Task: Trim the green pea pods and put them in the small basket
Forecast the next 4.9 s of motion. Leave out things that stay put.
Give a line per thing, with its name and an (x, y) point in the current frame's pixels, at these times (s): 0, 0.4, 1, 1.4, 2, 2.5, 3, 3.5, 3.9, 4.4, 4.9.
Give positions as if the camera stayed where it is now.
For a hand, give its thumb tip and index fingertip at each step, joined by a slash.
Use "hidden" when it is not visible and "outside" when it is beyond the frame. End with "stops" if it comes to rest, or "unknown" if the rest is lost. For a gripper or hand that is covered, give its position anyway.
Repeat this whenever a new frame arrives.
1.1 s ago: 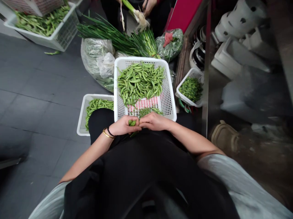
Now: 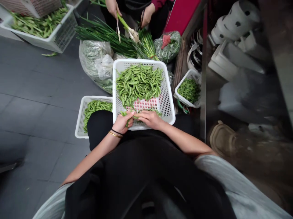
bunch of green pea pods: (127, 117) (130, 123) (134, 131) (113, 119) (127, 116) (131, 127) (132, 124) (125, 124) (126, 119) (118, 121) (122, 118)
left hand: (136, 112)/(134, 116) (142, 126)/(141, 124) (143, 136)/(142, 135) (114, 111)/(117, 116) (137, 114)/(132, 117) (141, 125)/(140, 126) (143, 125)/(140, 125) (133, 117)/(134, 121) (132, 111)/(131, 116) (121, 114)/(124, 111) (132, 114)/(131, 115)
right hand: (139, 117)/(135, 117) (146, 123)/(147, 122) (140, 128)/(144, 132) (143, 114)/(146, 112) (137, 123)/(139, 120) (148, 113)/(150, 119) (139, 121)/(140, 120) (133, 116)/(135, 117) (133, 114)/(135, 113) (144, 107)/(145, 108) (136, 109)/(139, 106)

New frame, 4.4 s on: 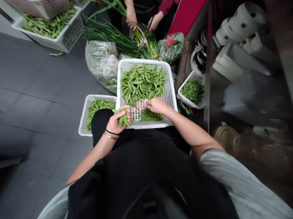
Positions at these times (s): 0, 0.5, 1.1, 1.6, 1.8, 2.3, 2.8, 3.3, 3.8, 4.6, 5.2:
bunch of green pea pods: (122, 118) (126, 116) (132, 123) (134, 124) (129, 123) (138, 126) (131, 132) (120, 111) (122, 116) (131, 122) (122, 116)
left hand: (126, 112)/(128, 109) (136, 112)/(135, 113) (143, 122)/(142, 120) (144, 123)/(143, 123) (142, 124)/(139, 120) (147, 132)/(143, 129) (139, 136)/(138, 137) (127, 105)/(123, 109) (132, 112)/(130, 113) (141, 119)/(142, 119) (133, 113)/(130, 113)
right hand: (148, 106)/(148, 107) (139, 108)/(142, 105) (144, 130)/(147, 128) (140, 131)/(144, 131) (156, 112)/(159, 115) (145, 127)/(149, 129) (144, 138)/(149, 139) (144, 114)/(149, 117) (134, 103)/(137, 107) (142, 113)/(142, 113) (145, 103)/(146, 105)

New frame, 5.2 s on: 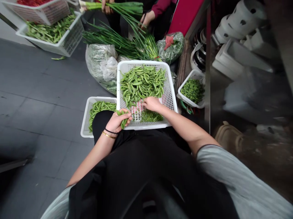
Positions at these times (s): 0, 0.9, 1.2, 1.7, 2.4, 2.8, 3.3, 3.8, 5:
bunch of green pea pods: (122, 118) (128, 117) (130, 124) (131, 121) (134, 122) (125, 117) (133, 119) (105, 112) hidden
left hand: (132, 115)/(129, 114) (137, 112)/(132, 114) (139, 124)/(138, 126) (139, 116)/(138, 119) (140, 119)/(138, 122) (134, 111)/(129, 112) (145, 123)/(140, 122) (108, 102)/(108, 108) (140, 116)/(135, 112)
right hand: (145, 104)/(146, 106) (142, 112)/(141, 111) (142, 120)/(142, 120) (143, 112)/(144, 114) (144, 115)/(145, 117) (150, 113)/(149, 108) (143, 117)/(143, 119) (141, 108)/(142, 104) (144, 122)/(145, 122)

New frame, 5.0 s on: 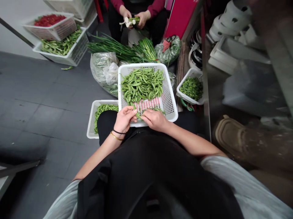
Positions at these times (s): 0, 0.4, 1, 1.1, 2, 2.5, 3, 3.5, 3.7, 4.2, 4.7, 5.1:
bunch of green pea pods: (137, 114) (140, 121) (138, 125) (138, 116) (123, 105) (125, 105) (130, 107) (127, 107) (130, 109) (135, 121) (124, 111) (127, 109)
green pea pod: hidden hidden hidden hidden hidden (139, 101) (138, 112) (137, 111) (138, 115) (139, 119) hidden hidden
left hand: (138, 111)/(134, 109) (141, 116)/(141, 114) (145, 124)/(144, 124) (142, 116)/(143, 116) (121, 100)/(123, 103) (131, 105)/(130, 107) (137, 108)/(138, 109) (135, 107)/(134, 107) (138, 110)/(138, 110) (140, 117)/(143, 119) (123, 104)/(128, 106) (135, 110)/(133, 110)
right hand: (141, 117)/(144, 118) (142, 117)/(143, 120) (141, 118)/(144, 122) (142, 109)/(142, 116) (144, 108)/(148, 112) (137, 100)/(138, 102) (139, 113)/(143, 114) (143, 112)/(144, 114) (142, 117)/(144, 120) (146, 114)/(145, 111) (148, 110)/(148, 114) (142, 98)/(143, 95)

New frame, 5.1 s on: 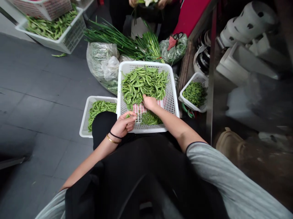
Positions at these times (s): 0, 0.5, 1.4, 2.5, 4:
bunch of green pea pods: (128, 116) (128, 118) (137, 130) (120, 124) (127, 116)
left hand: (137, 118)/(135, 117) (139, 118)/(134, 121) (145, 135)/(144, 135) (128, 118)/(128, 117) (136, 114)/(135, 112)
right hand: (143, 101)/(144, 97) (141, 122)/(143, 121) (145, 131)/(148, 132) (141, 114)/(143, 114) (143, 116)/(146, 120)

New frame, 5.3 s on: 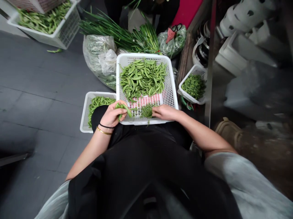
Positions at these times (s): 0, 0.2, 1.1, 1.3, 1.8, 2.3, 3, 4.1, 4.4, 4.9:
bunch of green pea pods: (122, 111) (127, 110) (117, 112) (130, 110) (133, 119) (126, 113) (120, 114) (132, 122) (134, 121) (119, 111)
left hand: (128, 112)/(127, 107) (136, 111)/(133, 108) (127, 106)/(125, 106) (142, 110)/(138, 106) (143, 115)/(139, 116) (136, 107)/(131, 108) (125, 107)/(124, 106) (141, 118)/(140, 119) (145, 125)/(139, 123) (122, 105)/(124, 107)
right hand: (154, 115)/(155, 116) (146, 119)/(142, 107) (135, 104)/(136, 106) (139, 105)/(139, 107) (140, 114)/(142, 114) (139, 114)/(142, 117) (139, 102)/(137, 101) (156, 102)/(156, 104) (142, 122)/(145, 122) (149, 115)/(151, 117)

